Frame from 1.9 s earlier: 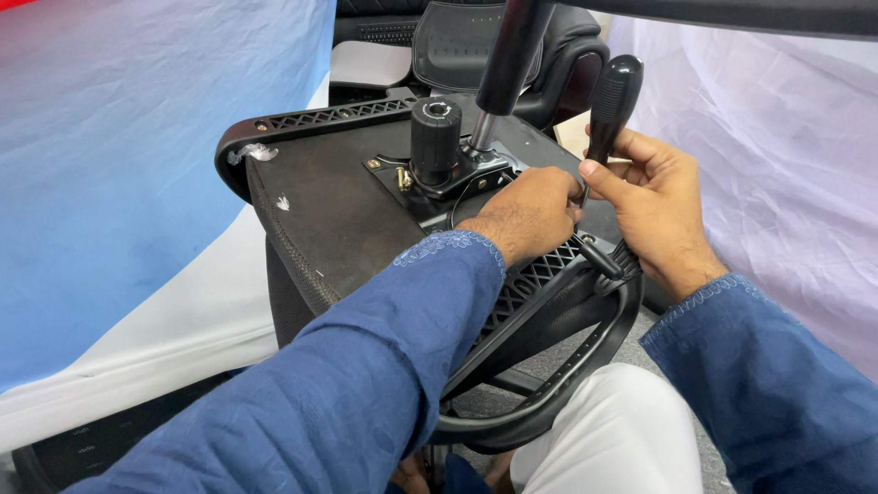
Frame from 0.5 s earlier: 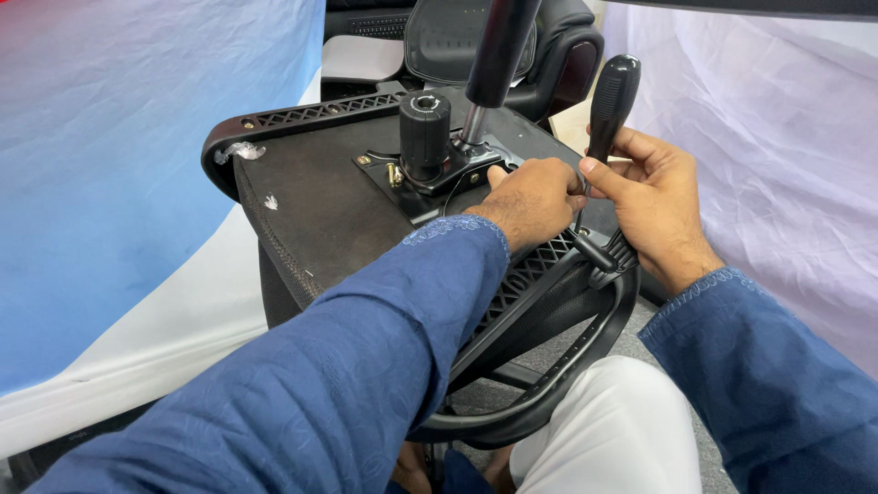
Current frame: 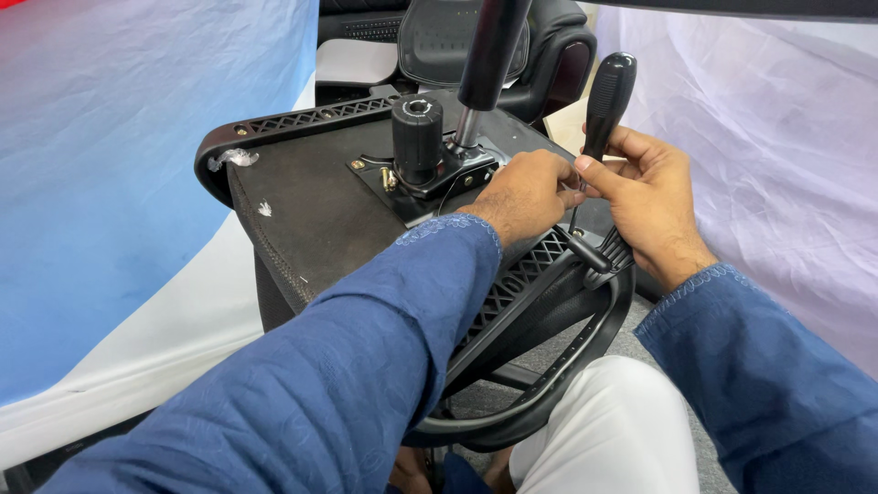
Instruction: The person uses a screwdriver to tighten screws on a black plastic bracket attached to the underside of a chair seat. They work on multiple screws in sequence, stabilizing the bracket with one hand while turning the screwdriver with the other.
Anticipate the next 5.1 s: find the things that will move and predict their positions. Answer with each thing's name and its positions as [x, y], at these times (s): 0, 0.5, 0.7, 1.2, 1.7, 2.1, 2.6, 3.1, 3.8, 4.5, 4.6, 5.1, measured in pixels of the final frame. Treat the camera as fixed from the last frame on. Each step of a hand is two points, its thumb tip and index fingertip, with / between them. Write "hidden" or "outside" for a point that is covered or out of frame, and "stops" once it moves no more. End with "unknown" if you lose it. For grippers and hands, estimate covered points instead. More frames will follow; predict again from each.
black-handled screwdriver: [595, 139] [600, 132] [599, 133] [603, 131] [601, 133] [607, 140] [613, 130] stops
left hand: [581, 199]/[578, 192] [584, 192]/[570, 206] [583, 193]/[569, 206] [584, 190]/[572, 200] [588, 201]/[578, 207] [595, 201]/[588, 208] [592, 189]/[591, 174] [590, 197]/[589, 193] [594, 203]/[589, 202] [599, 203]/[591, 212] stops
right hand: [581, 163]/[581, 134] [586, 156]/[587, 132] [586, 156]/[587, 131] [592, 151]/[593, 125] [593, 156]/[591, 131] [588, 157]/[610, 142] [599, 140]/[598, 131] [599, 145]/[612, 130] [596, 135]/[610, 117] [602, 146]/[618, 128] [602, 144]/[615, 124] [597, 141]/[614, 129]

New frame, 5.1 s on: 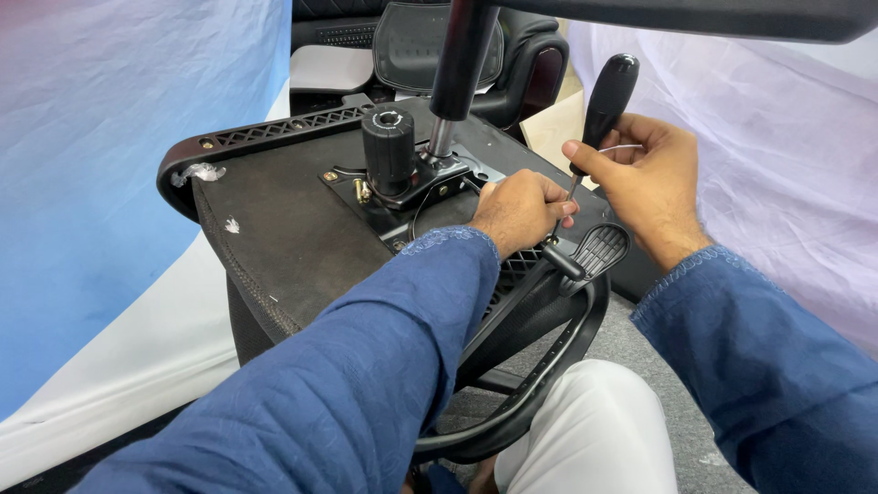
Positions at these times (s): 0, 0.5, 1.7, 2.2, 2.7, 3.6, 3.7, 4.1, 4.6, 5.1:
left hand: [575, 208]/[569, 219] [573, 206]/[564, 221] [576, 195]/[580, 189] [573, 205]/[563, 204] [577, 213]/[563, 210] [572, 216]/[575, 207] [570, 216]/[572, 210] [571, 217]/[558, 217] [573, 220]/[555, 210] [568, 213]/[568, 208]
right hand: [573, 148]/[589, 137] [581, 151]/[598, 142] [584, 142]/[588, 115] [581, 135]/[598, 100] [571, 141]/[587, 120] [584, 150]/[591, 107] [575, 147]/[590, 107] [582, 150]/[594, 114] [584, 146]/[600, 121] [567, 152]/[587, 115]

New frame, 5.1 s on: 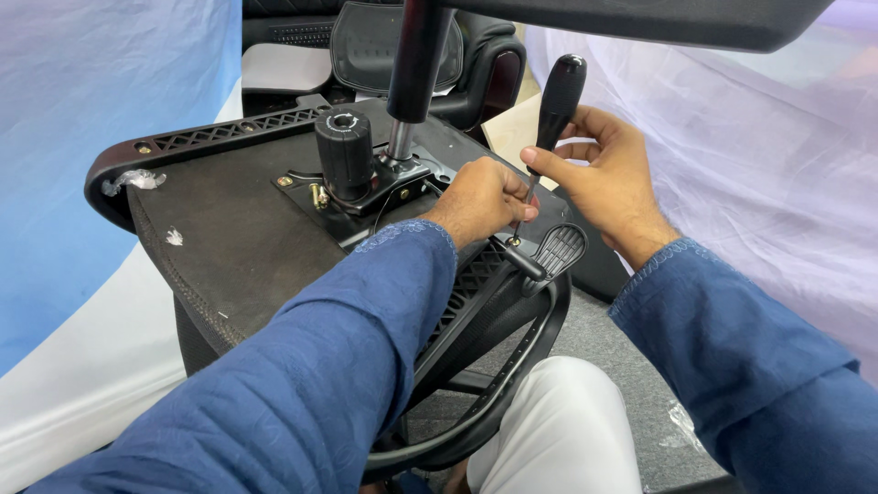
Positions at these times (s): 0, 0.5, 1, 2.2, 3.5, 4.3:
left hand: [533, 216]/[533, 212] [533, 215]/[532, 204] [533, 220]/[524, 215] [534, 224]/[524, 217] [511, 228]/[507, 227] [528, 222]/[528, 216]
right hand: [529, 157]/[547, 121] [547, 152]/[554, 101] [537, 153]/[549, 123] [545, 154]/[554, 122] [538, 156]/[547, 119] [540, 154]/[560, 112]

